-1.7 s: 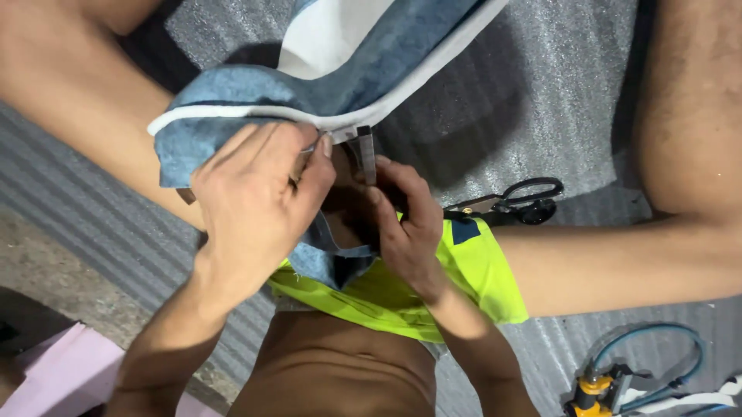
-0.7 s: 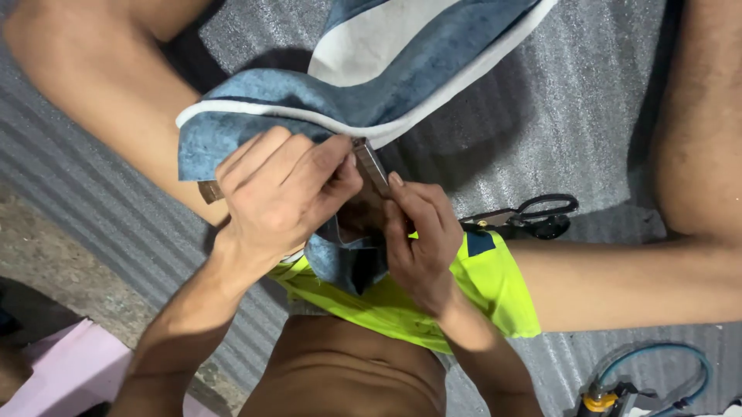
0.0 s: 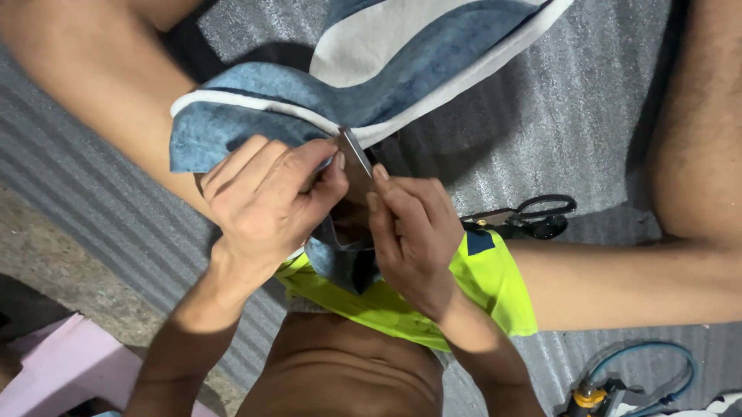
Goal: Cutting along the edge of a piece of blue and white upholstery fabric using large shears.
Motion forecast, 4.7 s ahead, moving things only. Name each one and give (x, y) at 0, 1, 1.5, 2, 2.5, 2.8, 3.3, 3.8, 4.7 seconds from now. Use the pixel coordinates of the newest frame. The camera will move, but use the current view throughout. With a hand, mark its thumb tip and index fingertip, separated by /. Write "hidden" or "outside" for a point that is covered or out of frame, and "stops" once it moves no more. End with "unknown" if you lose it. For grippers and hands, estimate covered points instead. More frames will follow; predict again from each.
blue and white upholstery fabric: (371, 81) (340, 71) (334, 68) (326, 63) (323, 59) (325, 62) (321, 66) stops
thin metal strip: (359, 156) (379, 170) (364, 146) (382, 174) (354, 152) (381, 164) (362, 173) (366, 159) (380, 167)
left hand: (337, 153)/(329, 145) (315, 166)/(294, 151) (311, 169)/(295, 148) (301, 166)/(279, 146) (288, 171)/(267, 151) (282, 175)/(259, 158) (285, 186)/(264, 166) (261, 186)/(235, 165) (251, 192)/(228, 172)
right hand: (373, 192)/(378, 175) (387, 193)/(387, 180) (369, 177)/(369, 164) (381, 202)/(384, 185) (359, 183)/(358, 170) (377, 198)/(382, 182) (367, 200)/(366, 188) (367, 196)/(364, 176) (381, 201)/(382, 183)

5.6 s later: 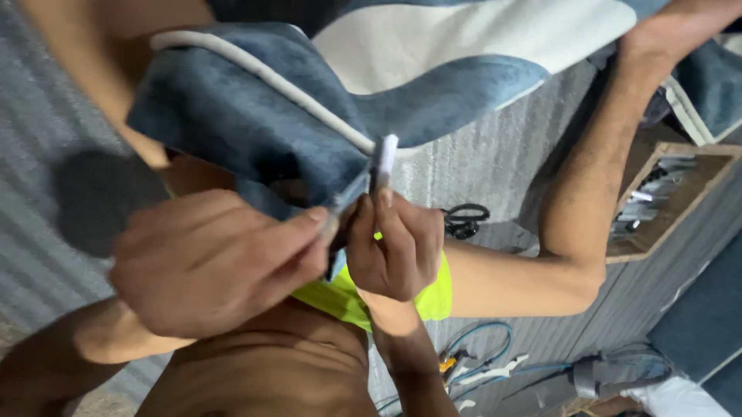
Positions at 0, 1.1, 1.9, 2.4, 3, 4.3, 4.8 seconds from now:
blue and white upholstery fabric: (388, 83) (430, 4) (473, 42) (473, 42) (473, 42) (462, 107) (452, 107)
large black-handled shears: (460, 220) (440, 214) (567, 194) (550, 177) (578, 220) (424, 290) (405, 269)
left hand: (319, 236)/(308, 216) (388, 191)/(394, 170) (535, 221)/(512, 209) (495, 218)/(478, 205) (460, 232)/(468, 193) (405, 278)/(371, 300) (381, 291)/(346, 321)
right hand: (373, 193)/(389, 192) (429, 217)/(441, 199) (516, 219)/(507, 235) (484, 259)/(481, 238) (595, 227)/(582, 186) (380, 290)/(397, 273) (356, 284)/(380, 279)

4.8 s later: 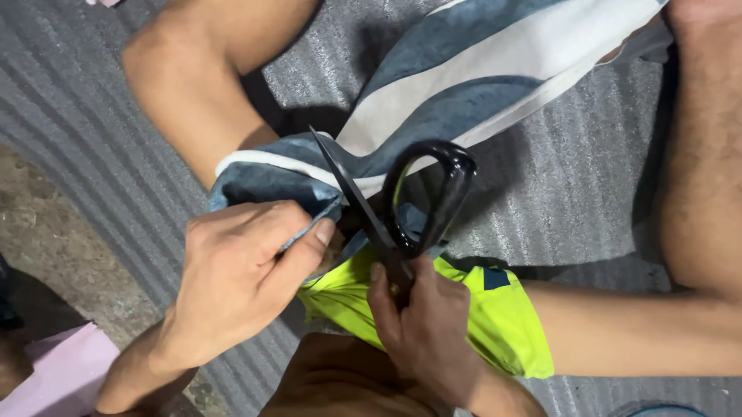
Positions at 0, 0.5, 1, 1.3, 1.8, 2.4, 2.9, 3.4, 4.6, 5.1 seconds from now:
blue and white upholstery fabric: (412, 104) (466, 77) (422, 103) (480, 74) (435, 85) (471, 75) (446, 81) (438, 80) (407, 151) outside
large black-handled shears: (400, 249) (358, 214) (363, 209) (359, 206) (376, 258) (350, 201) (343, 223) (343, 226) (365, 186) (535, 232)
left hand: (327, 225)/(302, 246) (280, 221)/(266, 239) (283, 215)/(268, 232) (285, 215)/(269, 232) (254, 189)/(246, 203) (262, 201)/(249, 218) (208, 199)/(202, 228) (194, 201)/(187, 228) (481, 31)/(465, 50) (418, 111)/(406, 131)
right hand: (374, 272)/(396, 269) (333, 230)/(358, 220) (337, 226)/(366, 217) (334, 224)/(361, 216) (354, 271)/(379, 273) (327, 217)/(356, 204) (320, 242)/(347, 231) (319, 245)/(346, 236) (625, 63)/(581, 57) (499, 250)/(503, 238)

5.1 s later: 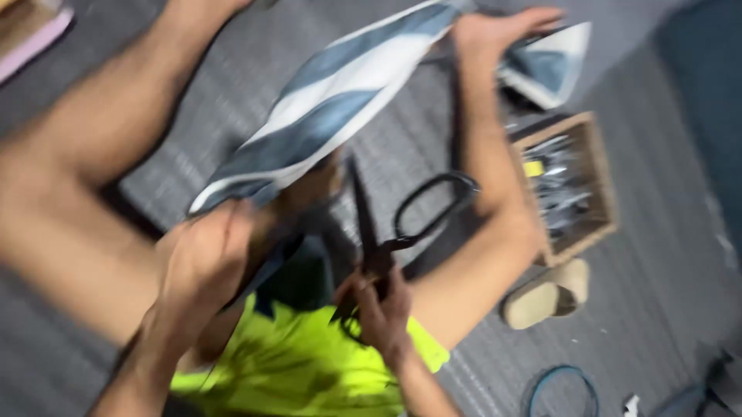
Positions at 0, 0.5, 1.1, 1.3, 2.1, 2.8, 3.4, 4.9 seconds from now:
blue and white upholstery fabric: (330, 104) (331, 171) (342, 177) (350, 169) (333, 192) (354, 189) (321, 192) (345, 206)
large black-handled shears: (377, 255) (339, 281) (326, 276) (320, 268) (321, 317) (295, 268) (311, 315) (307, 309)
left hand: (246, 208)/(244, 224) (270, 279)/(254, 302) (275, 296)/(256, 329) (269, 305)/(246, 339) (178, 352)/(165, 390) (187, 373)/(170, 405) (86, 399)/outside (275, 319)/(257, 335)
right hand: (359, 278)/(359, 269) (326, 301)/(332, 298) (318, 300)/(331, 290) (312, 290)/(326, 272) (309, 339)/(327, 326) (288, 298)/(305, 279) (304, 342)/(317, 323) (297, 333)/(311, 316)

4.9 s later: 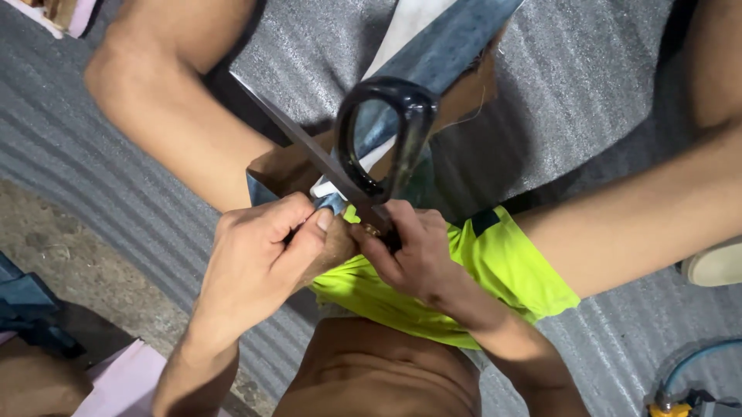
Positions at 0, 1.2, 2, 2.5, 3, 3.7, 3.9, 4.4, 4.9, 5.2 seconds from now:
blue and white upholstery fabric: (429, 64) (385, 69) (331, 76) (352, 80) (299, 84) (351, 89) (348, 109) (377, 107) (419, 110) (400, 106)
large black-handled shears: (369, 206) (336, 214) (395, 191) (386, 179) (331, 132) (391, 140) (392, 142) (447, 160) (527, 197) (508, 210)
left hand: (325, 214)/(306, 230) (261, 259)/(246, 281) (241, 214)/(198, 169) (266, 194)/(256, 185) (219, 228)/(222, 221) (280, 226)/(287, 187) (338, 216)/(322, 192) (349, 211)/(329, 196) (385, 215)/(375, 203) (364, 201)/(358, 190)
right hand: (355, 232)/(372, 216) (333, 246)/(351, 222) (375, 218)/(390, 215) (357, 203)/(376, 186) (307, 166)/(322, 143) (359, 183)/(387, 156) (359, 184)/(386, 158) (402, 192)/(426, 163) (462, 208)/(493, 182) (464, 213)/(488, 190)

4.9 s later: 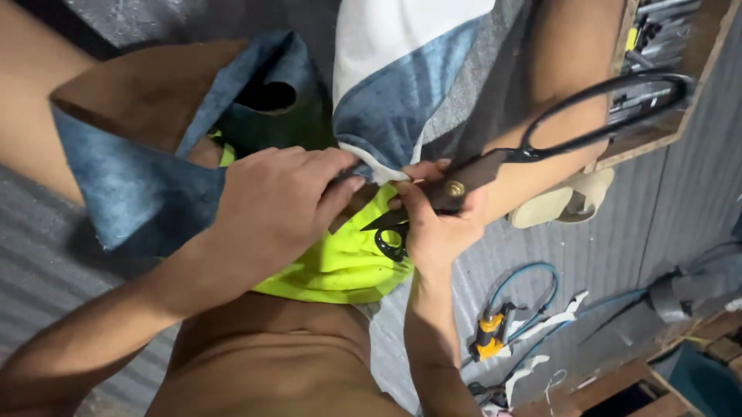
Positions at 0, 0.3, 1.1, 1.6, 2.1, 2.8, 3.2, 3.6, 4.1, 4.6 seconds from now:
blue and white upholstery fabric: (388, 81) (394, 73) (377, 44) (372, 18) (362, 7) outside outside outside outside outside
large black-handled shears: (470, 180) (458, 190) (402, 218) (384, 203) (372, 218) (443, 134) (417, 111) (401, 103) (441, 84) hidden
left hand: (362, 187)/(349, 173) (343, 170)/(335, 158) (297, 165)/(279, 155) (295, 185)/(272, 176) (286, 170)/(251, 180) outside outside outside outside/(440, 36) (412, 116)/(392, 104)
right hand: (409, 185)/(442, 163) (417, 190)/(441, 171) (365, 213)/(380, 207) (356, 200)/(364, 195) (349, 210)/(356, 211) (419, 146)/(440, 139) (385, 128)/(432, 115) (379, 119)/(412, 109) (444, 94)/(436, 85) (424, 94)/(415, 99)

